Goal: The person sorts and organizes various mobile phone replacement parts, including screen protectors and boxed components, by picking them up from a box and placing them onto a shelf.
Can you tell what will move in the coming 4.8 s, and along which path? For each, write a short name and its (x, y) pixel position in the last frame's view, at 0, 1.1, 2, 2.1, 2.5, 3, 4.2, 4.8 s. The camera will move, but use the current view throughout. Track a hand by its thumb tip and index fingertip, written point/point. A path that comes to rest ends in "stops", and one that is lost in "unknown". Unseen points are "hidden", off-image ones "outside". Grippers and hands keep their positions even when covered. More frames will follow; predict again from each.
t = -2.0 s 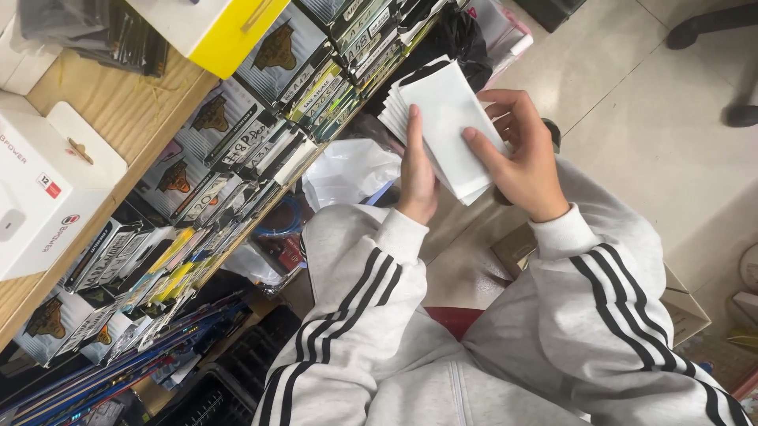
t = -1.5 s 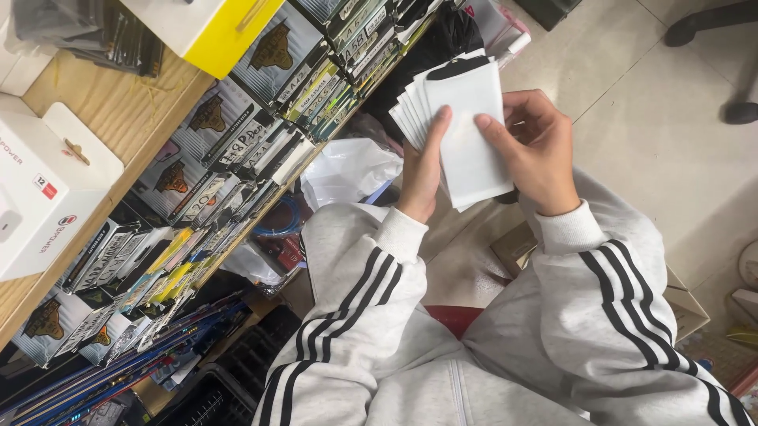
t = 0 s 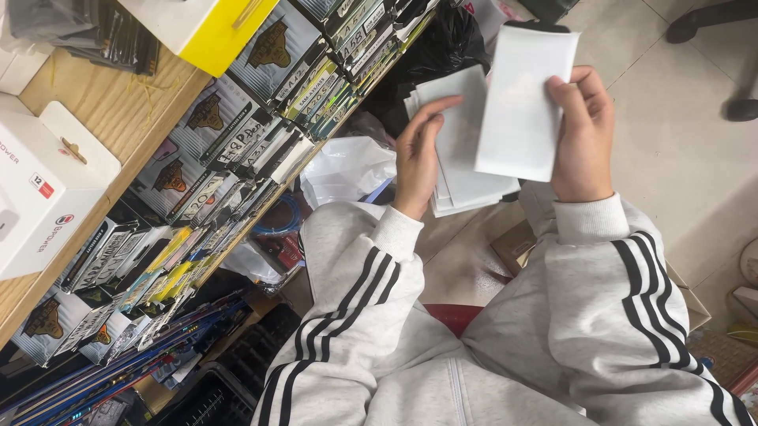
stack of white sleeved screen protectors: (462, 142) (474, 172) (478, 174) (478, 174) (470, 164) (474, 169) (464, 160) (471, 165)
single white paper sleeve: (525, 104) (510, 134) (496, 131) (496, 131) (475, 117) (488, 124) (469, 110) (479, 119)
black screen protector with gold logo: (535, 27) (557, 74) (555, 82) (553, 83) (526, 65) (541, 78) (512, 54) (531, 66)
left hand: (438, 123)/(459, 103) (492, 148)/(485, 146) (481, 136)/(484, 137) (481, 134)/(485, 136) (461, 117)/(470, 123) (471, 128)/(480, 129) (452, 113)/(463, 119) (463, 122)/(471, 127)
right hand: (557, 86)/(555, 86) (581, 72)/(572, 66) (591, 61)/(598, 38) (579, 64)/(629, 19) (488, 140)/(470, 111) (550, 88)/(562, 36) (512, 110)/(503, 70) (497, 143)/(478, 106)

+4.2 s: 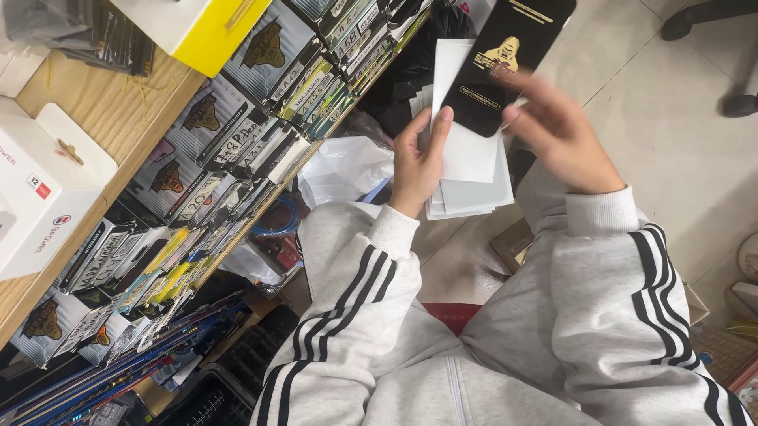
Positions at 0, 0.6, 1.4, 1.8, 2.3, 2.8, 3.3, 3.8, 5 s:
stack of white sleeved screen protectors: (462, 162) (469, 167) (471, 168) (475, 170) (471, 167) (466, 162) (469, 166) (464, 164) (469, 169)
single white paper sleeve: (467, 112) (477, 121) (482, 124) (488, 127) (480, 121) (472, 113) (478, 120) (471, 115) (483, 126)
black screen protector with gold logo: (508, 58) (526, 69) (533, 72) (538, 81) (530, 72) (517, 61) (526, 71) (516, 63) (531, 78)
left hand: (450, 115)/(460, 122) (461, 124)/(468, 130) (469, 125)/(476, 123) (472, 130)/(479, 132) (464, 123)/(469, 134) (456, 116)/(465, 120) (462, 122)/(469, 131) (453, 120)/(461, 132) (467, 127)/(473, 132)
right hand: (508, 113)/(500, 73) (494, 145)/(475, 108) (495, 138)/(477, 106) (534, 96)/(559, 32) (522, 104)/(540, 43) (489, 149)/(469, 118) (528, 95)/(568, 22) (506, 121)/(495, 83) (531, 91)/(572, 20)

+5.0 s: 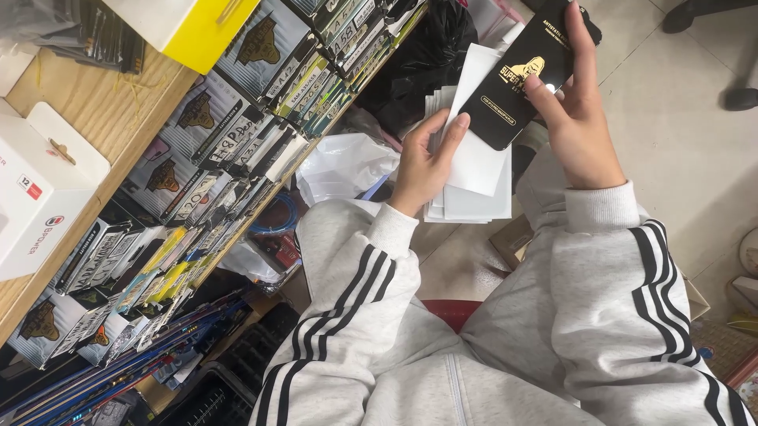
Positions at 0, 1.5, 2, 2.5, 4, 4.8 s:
right hand: (529, 86)/(571, 13) (499, 122)/(482, 99) (497, 122)/(478, 110) (496, 122)/(478, 107) (495, 124)/(484, 75) (495, 125)/(484, 73)

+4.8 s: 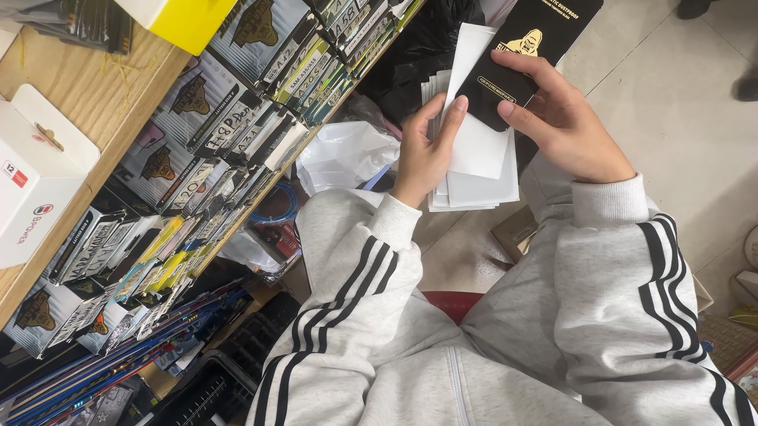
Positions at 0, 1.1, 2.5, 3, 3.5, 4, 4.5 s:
right hand: (504, 114)/(494, 59) (501, 116)/(491, 61) (491, 121)/(477, 76) (493, 125)/(484, 66) (483, 140)/(466, 82) (484, 139)/(466, 84) (487, 130)/(476, 69)

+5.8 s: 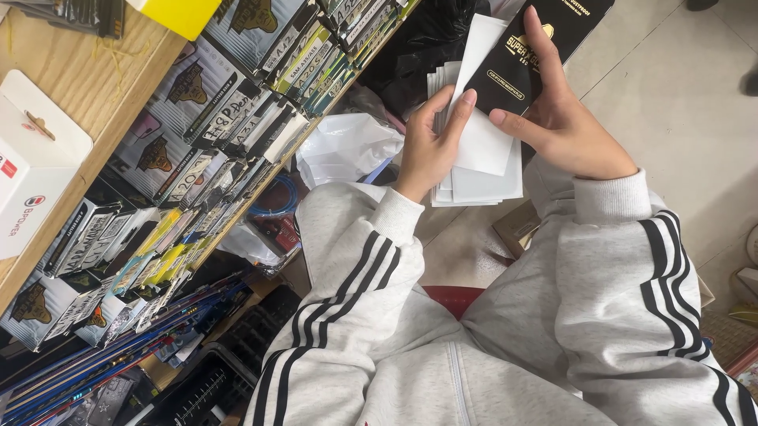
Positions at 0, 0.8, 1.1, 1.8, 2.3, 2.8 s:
right hand: (499, 123)/(527, 17) (498, 125)/(529, 19) (498, 123)/(527, 18) (509, 98)/(524, 24) (533, 75)/outside (520, 89)/(515, 51)

